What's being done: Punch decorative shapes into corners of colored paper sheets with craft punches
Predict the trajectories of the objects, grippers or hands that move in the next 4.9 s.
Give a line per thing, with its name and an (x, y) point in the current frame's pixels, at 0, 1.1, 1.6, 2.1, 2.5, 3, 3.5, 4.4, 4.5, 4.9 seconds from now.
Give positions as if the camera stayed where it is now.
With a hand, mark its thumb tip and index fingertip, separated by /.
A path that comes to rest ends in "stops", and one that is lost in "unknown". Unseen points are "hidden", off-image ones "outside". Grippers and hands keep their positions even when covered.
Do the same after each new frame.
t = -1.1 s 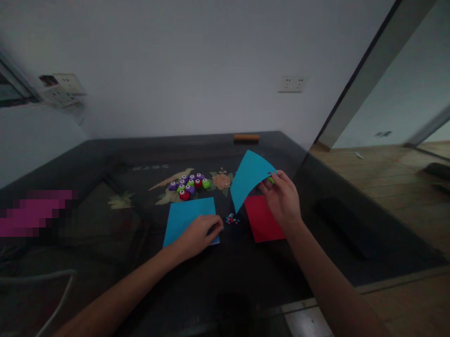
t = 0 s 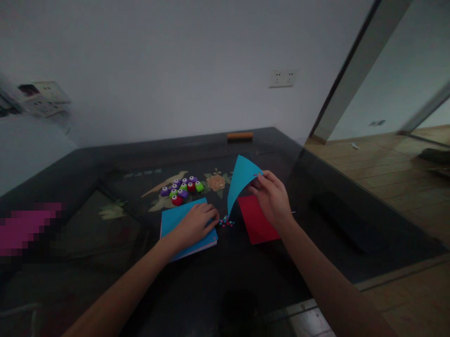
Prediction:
blue square paper sheet: (242, 179) (217, 175) (213, 172) (209, 169) (210, 172) (226, 184) (236, 184) (269, 215) stops
left hand: (217, 220)/(218, 222) (202, 193)/(200, 188) (198, 190)/(192, 182) (194, 188)/(190, 181) (195, 189)/(191, 181) (206, 197)/(206, 192) (213, 192)/(213, 190) (251, 222)/(250, 214) stops
right hand: (258, 176)/(261, 179) (246, 185)/(247, 186) (236, 190)/(238, 192) (244, 181)/(244, 191) (238, 188)/(244, 195) (249, 182)/(252, 180) (259, 181)/(261, 180) (285, 207)/(287, 205) (285, 207)/(286, 204) (285, 207)/(285, 201)

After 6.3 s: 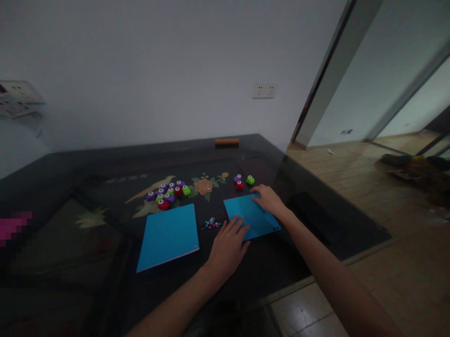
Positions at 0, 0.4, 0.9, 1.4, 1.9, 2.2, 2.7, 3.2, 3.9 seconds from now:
left hand: (246, 243)/(251, 227) (245, 239)/(250, 228) (244, 240)/(249, 229) (247, 236)/(250, 227) (248, 236)/(251, 227) (247, 236)/(251, 227) (223, 223)/(231, 213) (148, 217)/(153, 213) (160, 225)/(158, 211)
right hand: (253, 197)/(250, 192) (251, 197)/(247, 194) (250, 198)/(248, 194) (251, 196)/(249, 192) (259, 191)/(257, 190) (260, 191)/(257, 191) (262, 186)/(260, 187) (190, 215)/(191, 204) (186, 223)/(189, 203)

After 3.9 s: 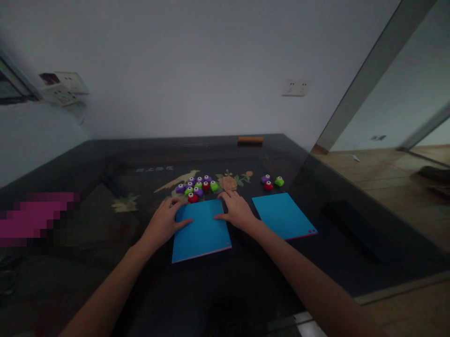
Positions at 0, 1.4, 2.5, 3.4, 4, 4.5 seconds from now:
blue square paper sheet: (201, 229) (198, 214) (217, 198) (246, 184) (247, 182) (252, 178)
purple craft punch: (181, 188) (181, 188) (181, 188) (181, 188) (177, 188) (210, 197)
left hand: (190, 218)/(188, 204) (186, 203)/(187, 203) (198, 210)/(200, 216) (174, 198)/(173, 193) (183, 192)/(180, 187) (215, 199)/(212, 195)
right hand: (216, 219)/(218, 199) (220, 201)/(226, 202) (228, 203)/(234, 204) (249, 196)/(248, 188) (249, 198)/(248, 188) (254, 193)/(253, 183)

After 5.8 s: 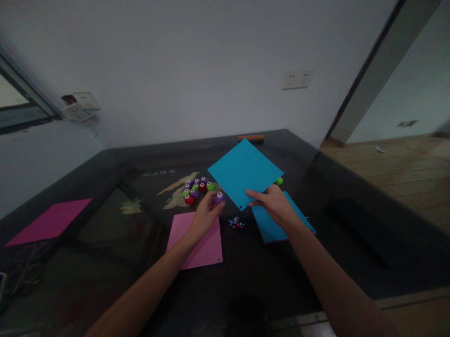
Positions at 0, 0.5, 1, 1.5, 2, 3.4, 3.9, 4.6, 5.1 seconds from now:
blue square paper sheet: (245, 173) (246, 171) (243, 171) (243, 168) (237, 171) stops
purple craft punch: (219, 198) (223, 202) (227, 206) (229, 207) (229, 208) stops
left hand: (224, 203)/(222, 196) (223, 202)/(222, 198) (226, 204)/(228, 203) (229, 207)/(229, 204) (230, 208)/(231, 206) stops
right hand: (245, 192)/(246, 182) (244, 191)/(247, 183) (241, 192)/(244, 188) (240, 193)/(245, 195) (237, 198)/(245, 203) (234, 202)/(240, 206) stops

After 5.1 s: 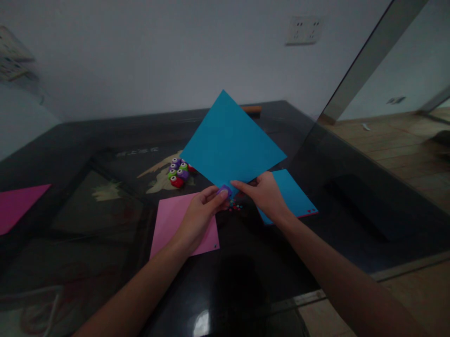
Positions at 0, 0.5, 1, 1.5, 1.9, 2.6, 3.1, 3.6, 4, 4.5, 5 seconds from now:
blue square paper sheet: (231, 144) (231, 145) (230, 146) (231, 145) (230, 146) (230, 146) (229, 145) (235, 159) (239, 169) (246, 161) (257, 154)
purple craft punch: (224, 194) (224, 193) (224, 194) (224, 194) (224, 194) (224, 194) (225, 194) (226, 193) (224, 191) (215, 187) (213, 192)
left hand: (229, 191)/(230, 191) (228, 191)/(230, 187) (227, 192)/(231, 187) (228, 193)/(231, 186) (228, 193)/(230, 186) (228, 192)/(230, 184) (228, 193)/(232, 187) (229, 193)/(232, 186) (226, 190)/(228, 184) (213, 186)/(218, 178) (209, 185)/(217, 181)

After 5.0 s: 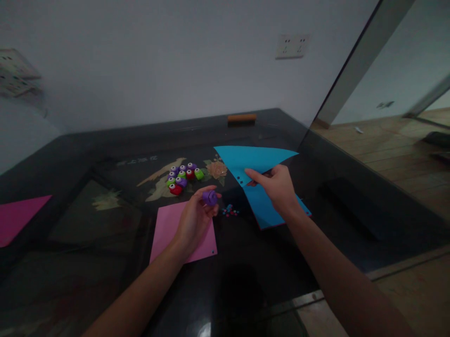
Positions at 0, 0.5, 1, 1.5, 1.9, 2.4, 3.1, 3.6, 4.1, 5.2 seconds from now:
blue square paper sheet: (250, 162) (260, 157) (277, 147) (281, 148) (286, 145) (289, 143) (276, 149) (245, 166) (228, 170) (279, 189)
purple craft punch: (210, 198) (210, 196) (214, 193) (229, 170) (238, 163) hidden hidden hidden hidden (254, 164)
left hand: (205, 192)/(214, 188) (216, 193)/(216, 187) (224, 194)/(222, 188) (238, 173)/(234, 167) (241, 167)/(239, 161) unknown
right hand: (244, 171)/(250, 178) (253, 163)/(258, 171) (278, 149)/(278, 158) (284, 146)/(281, 155) (290, 145)/(286, 154) (292, 143)/(289, 154) (280, 148)/(277, 157) (257, 172)/(253, 172) (251, 172)/(249, 174) (303, 186)/(299, 181)

